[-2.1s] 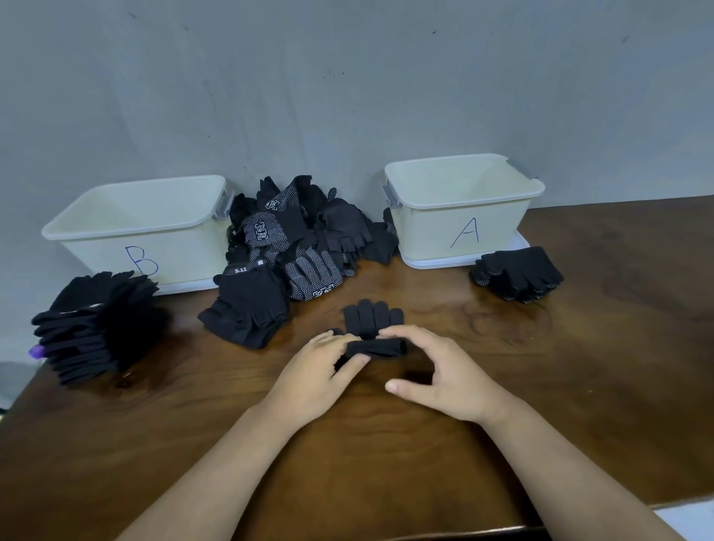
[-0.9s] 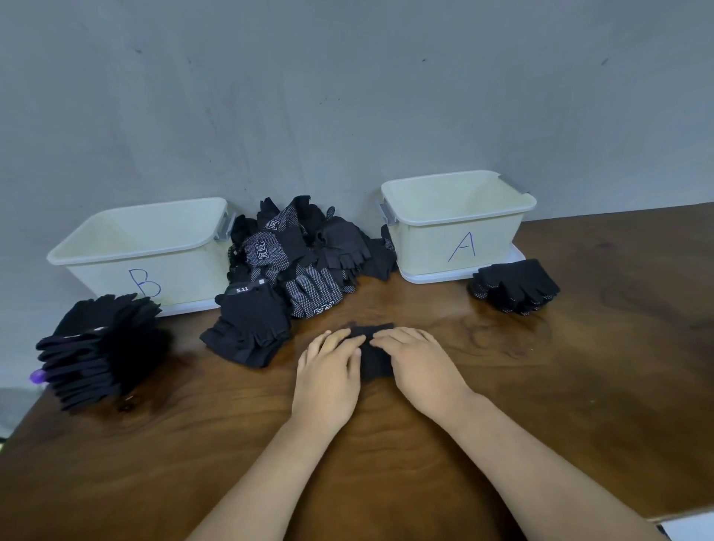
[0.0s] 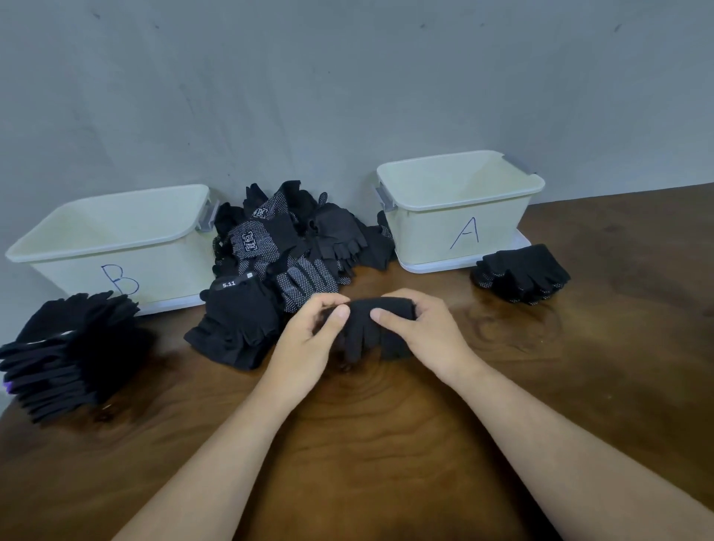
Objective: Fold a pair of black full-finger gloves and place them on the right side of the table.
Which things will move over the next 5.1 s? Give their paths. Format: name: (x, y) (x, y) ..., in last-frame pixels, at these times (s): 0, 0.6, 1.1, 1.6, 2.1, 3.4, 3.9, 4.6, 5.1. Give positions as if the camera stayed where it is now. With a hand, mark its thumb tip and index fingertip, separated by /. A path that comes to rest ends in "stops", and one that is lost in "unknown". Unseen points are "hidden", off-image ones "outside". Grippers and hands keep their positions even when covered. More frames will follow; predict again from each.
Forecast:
folded pair of black full-finger gloves: (368, 328) (377, 316) (462, 299) (536, 246) (521, 263) (527, 260) stops
black dotted full-finger glove: (306, 281) (306, 281) (306, 281) (306, 281) (306, 281) (303, 280) (358, 305) (360, 320) (351, 332)
left hand: (343, 309)/(351, 303) (339, 295)/(338, 275) (437, 291)/(439, 270) (507, 228)/(521, 228) (496, 250)/(507, 251) (316, 296)/(312, 318) (308, 297)/(307, 288) (337, 294)/(328, 265) (319, 317)/(315, 285)
right hand: (376, 313)/(376, 307) (380, 297)/(381, 287) (477, 301)/(478, 279) (554, 235)/(552, 221) (539, 255)/(536, 244) (326, 296)/(331, 288) (368, 286)/(365, 281) (360, 292)/(346, 273) (359, 322)/(354, 305)

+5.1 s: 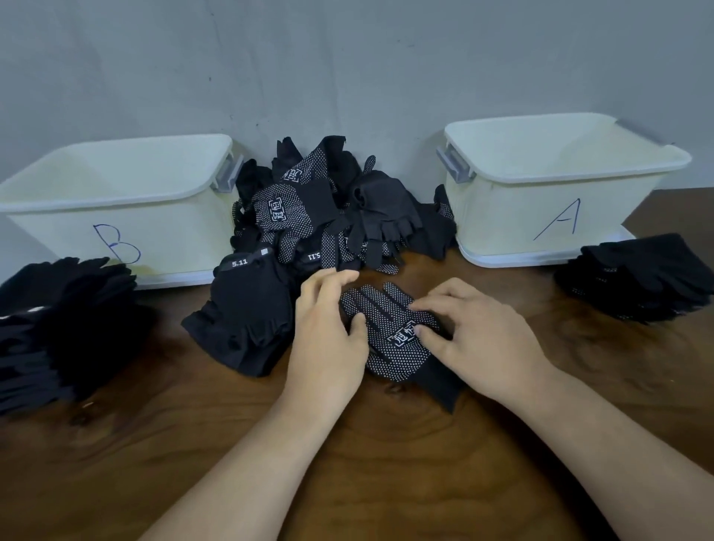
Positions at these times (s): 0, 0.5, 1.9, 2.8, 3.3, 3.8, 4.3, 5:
black dotted full-finger glove: (346, 250) (346, 250) (346, 250) (346, 250) (346, 250) (346, 239) (350, 272) (381, 301)
black fingerless glove: (383, 206) (383, 206) (383, 206) (383, 193) (377, 193) (394, 205) stops
left hand: (360, 315)/(359, 272) (401, 340)/(402, 320) (385, 299)/(377, 275) (365, 287)/(365, 317) (369, 290)/(372, 311) (352, 292)/(358, 288) (310, 260)/(319, 245) (350, 298)/(357, 270)
right hand: (414, 326)/(407, 303) (425, 322)/(416, 309) (435, 302)/(417, 291) (399, 197)/(395, 184) (394, 203)/(388, 178) (359, 223)/(357, 226) (367, 253)/(363, 244) (386, 277)/(336, 262)

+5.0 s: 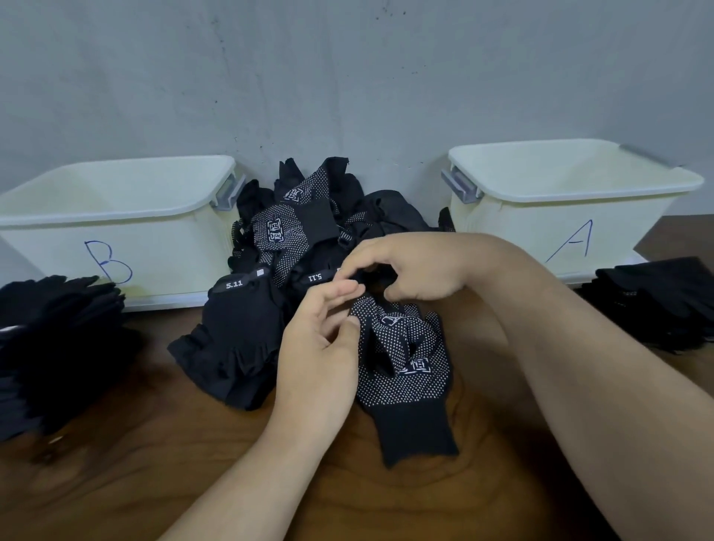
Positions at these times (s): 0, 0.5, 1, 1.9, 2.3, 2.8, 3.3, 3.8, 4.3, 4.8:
black dotted full-finger glove: (386, 323) (367, 296) (381, 242) (393, 232) (392, 323) (436, 350) (448, 332) (448, 346) (445, 353) (446, 359)
left hand: (353, 321)/(360, 290) (369, 296)/(358, 278) (349, 291)/(352, 292) (319, 297)/(336, 310) (310, 291)/(331, 319) (372, 334)/(381, 336) (409, 372)/(389, 323) (404, 360)/(405, 344) (398, 362)/(398, 360) (386, 360)/(420, 353)
right hand: (391, 299)/(338, 283) (370, 269)/(369, 258) (390, 188)/(378, 163) (399, 194)/(393, 180) (409, 315)/(412, 307) (450, 390)/(418, 354) (461, 351)/(433, 335) (463, 356)/(432, 354) (461, 378)/(426, 364) (451, 396)/(419, 375)

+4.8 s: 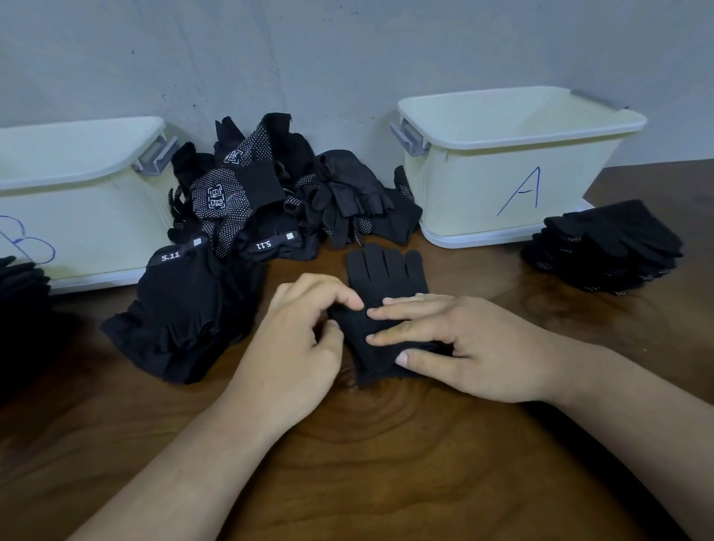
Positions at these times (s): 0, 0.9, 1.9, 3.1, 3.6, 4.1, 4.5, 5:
black dotted full-finger glove: (383, 312) (378, 310) (386, 311) (385, 297) (384, 309) (387, 308) stops
left hand: (332, 322)/(364, 311) (354, 344)/(338, 298) (379, 340)/(380, 291) (400, 367)/(385, 311) (372, 314)/(370, 325) (365, 305)/(352, 259) (371, 319)/(381, 293) (381, 343)/(382, 324)
right hand: (398, 351)/(366, 333) (398, 349)/(391, 345) (403, 341)/(386, 283) (413, 318)/(393, 313) (396, 328)/(386, 254) (397, 305)/(409, 263) (398, 312)/(388, 296) (419, 318)/(384, 313)

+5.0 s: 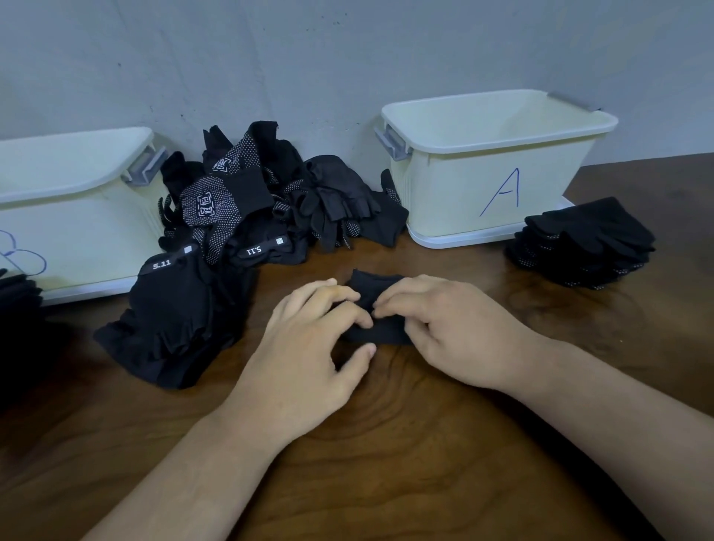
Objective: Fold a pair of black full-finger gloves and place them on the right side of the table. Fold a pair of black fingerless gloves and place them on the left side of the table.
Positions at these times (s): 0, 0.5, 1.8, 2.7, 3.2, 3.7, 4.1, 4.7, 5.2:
black dotted full-finger glove: (376, 312) (380, 301) (622, 195) (585, 231) (559, 230) (596, 223) stops
black dotted full-finger glove: (376, 310) (380, 297) (622, 189) (585, 225) (559, 224) (596, 217) stops
black fingerless glove: (337, 191) (337, 191) (337, 191) (337, 191) (337, 191) (337, 191) (326, 190) (341, 207) (340, 269)
left hand: (370, 343)/(370, 324) (350, 299)/(363, 271) (590, 155)/(632, 168) (566, 203)/(574, 201) (534, 223)/(542, 217) (314, 298)/(314, 283) (304, 293)/(300, 272) (307, 288)/(292, 245) (330, 293)/(302, 235)
right hand: (406, 317)/(372, 314) (405, 284)/(395, 268) (658, 178)/(655, 160) (620, 210)/(614, 193) (588, 218)/(578, 207) (403, 290)/(390, 275) (347, 226)/(335, 196) (366, 239)/(362, 188) (368, 310)/(341, 297)

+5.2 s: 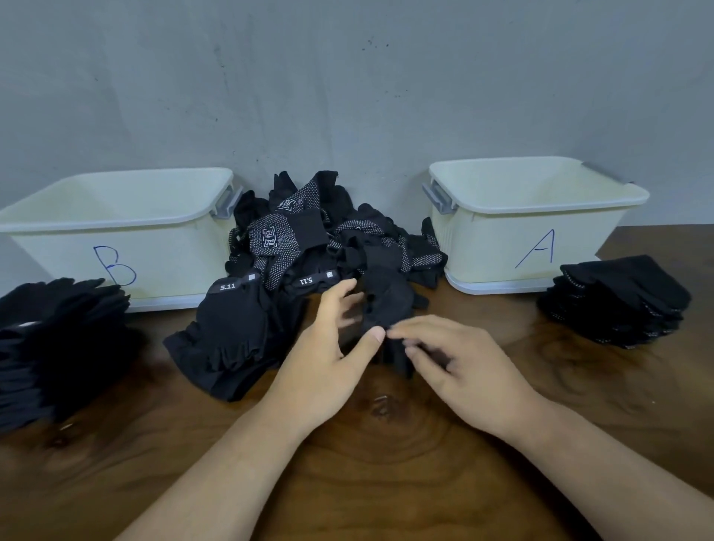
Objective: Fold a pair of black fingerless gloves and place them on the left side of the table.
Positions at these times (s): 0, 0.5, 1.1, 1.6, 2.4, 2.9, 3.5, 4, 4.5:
black fingerless glove: (388, 307) (396, 353) (426, 406) (431, 407) (421, 396) (391, 369) (394, 375) (396, 389) (399, 381)
plain black glove: (379, 268) (385, 312) (412, 321) (386, 310) (306, 196) (290, 195) stops
black fingerless glove with 5.11 label: (234, 319) (234, 319) (234, 319) (234, 319) (234, 319) (234, 319) (234, 319) (253, 312) (340, 236)
left hand: (381, 327)/(360, 274) (371, 335)/(392, 307) (373, 328)/(378, 301) (394, 358)/(395, 328) (393, 364)/(399, 345) (398, 364)/(408, 331) (416, 381)/(432, 348) (366, 340)/(365, 320) (370, 343)/(367, 311)
right hand: (412, 346)/(389, 332) (427, 335)/(409, 289) (448, 348)/(489, 369) (406, 338)/(378, 311) (354, 219)/(340, 210) (340, 254)/(327, 257) (348, 253)/(328, 256) (259, 292)/(228, 302) (357, 234)/(335, 235)

